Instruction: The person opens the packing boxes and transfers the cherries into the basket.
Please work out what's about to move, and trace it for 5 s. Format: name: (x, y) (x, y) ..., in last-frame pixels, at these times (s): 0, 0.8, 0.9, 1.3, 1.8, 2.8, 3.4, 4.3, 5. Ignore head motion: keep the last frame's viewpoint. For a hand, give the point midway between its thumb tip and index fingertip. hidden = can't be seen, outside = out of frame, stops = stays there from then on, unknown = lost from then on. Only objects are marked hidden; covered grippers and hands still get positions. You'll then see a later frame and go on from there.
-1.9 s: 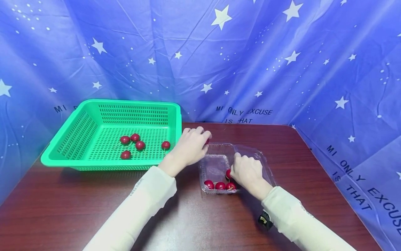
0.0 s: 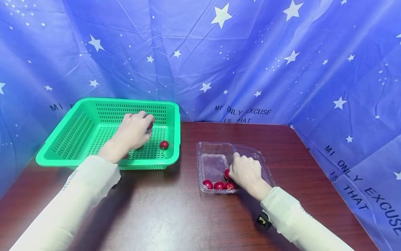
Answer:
red cherry: (150, 126) (135, 127) (134, 128) hidden hidden hidden (130, 144) (129, 150) (129, 150)
left hand: (156, 126) (140, 127) (139, 127) (133, 131) (132, 133) (131, 140) (130, 140) (144, 122) (174, 125)

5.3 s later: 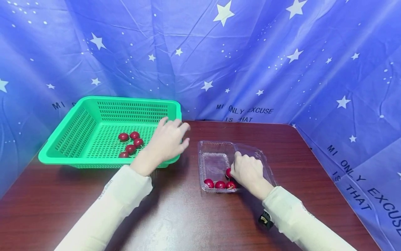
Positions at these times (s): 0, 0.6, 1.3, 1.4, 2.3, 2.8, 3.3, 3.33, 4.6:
red cherry: (229, 172) (229, 172) (229, 172) (229, 172) (229, 172) (228, 170) (227, 170) (227, 170) (224, 165)
left hand: (192, 134) (218, 155) (230, 166) (231, 167) (234, 170) (234, 170) (231, 171) (230, 171) (226, 165)

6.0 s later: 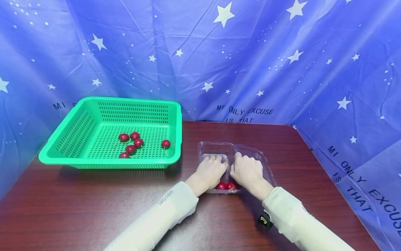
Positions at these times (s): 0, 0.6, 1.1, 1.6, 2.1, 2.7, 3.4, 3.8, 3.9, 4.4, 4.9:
red cherry: hidden hidden hidden hidden hidden hidden (196, 127) (174, 120) (171, 119) hidden hidden
left hand: (227, 172) (227, 170) (227, 168) (225, 163) (222, 154) (216, 142) (202, 128) (178, 120) (175, 119) (149, 126) (138, 133)

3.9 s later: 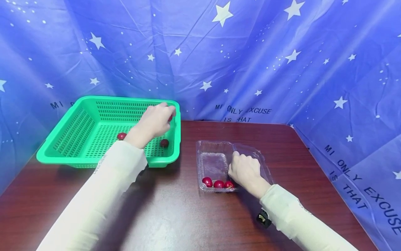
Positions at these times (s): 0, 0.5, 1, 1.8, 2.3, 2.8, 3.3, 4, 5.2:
red cherry: (170, 119) hidden hidden hidden hidden hidden (129, 141) stops
left hand: (174, 118) (147, 126) (137, 132) (134, 139) (135, 138) (133, 134) (139, 127) (156, 119) (203, 142)

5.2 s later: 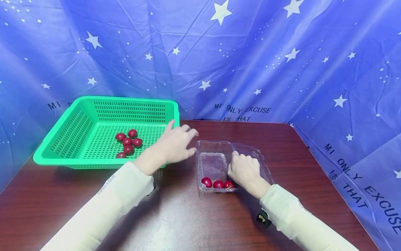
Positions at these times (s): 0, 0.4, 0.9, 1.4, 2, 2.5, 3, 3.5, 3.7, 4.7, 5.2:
left hand: (202, 142) (212, 159) (218, 173) (219, 181) (218, 182) (218, 180) (219, 178) (219, 180) (220, 180) (222, 175) (221, 170)

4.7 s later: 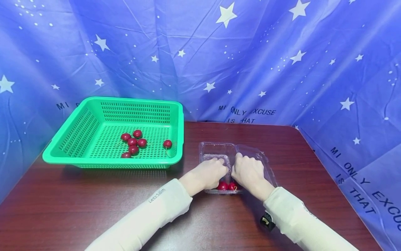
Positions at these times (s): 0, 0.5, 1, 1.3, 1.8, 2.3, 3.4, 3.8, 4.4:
red cherry: hidden hidden hidden hidden hidden hidden (155, 120) (147, 123) hidden
left hand: (225, 177) (224, 171) (222, 165) (220, 160) (213, 149) (204, 138) (157, 122) (150, 125) (145, 136)

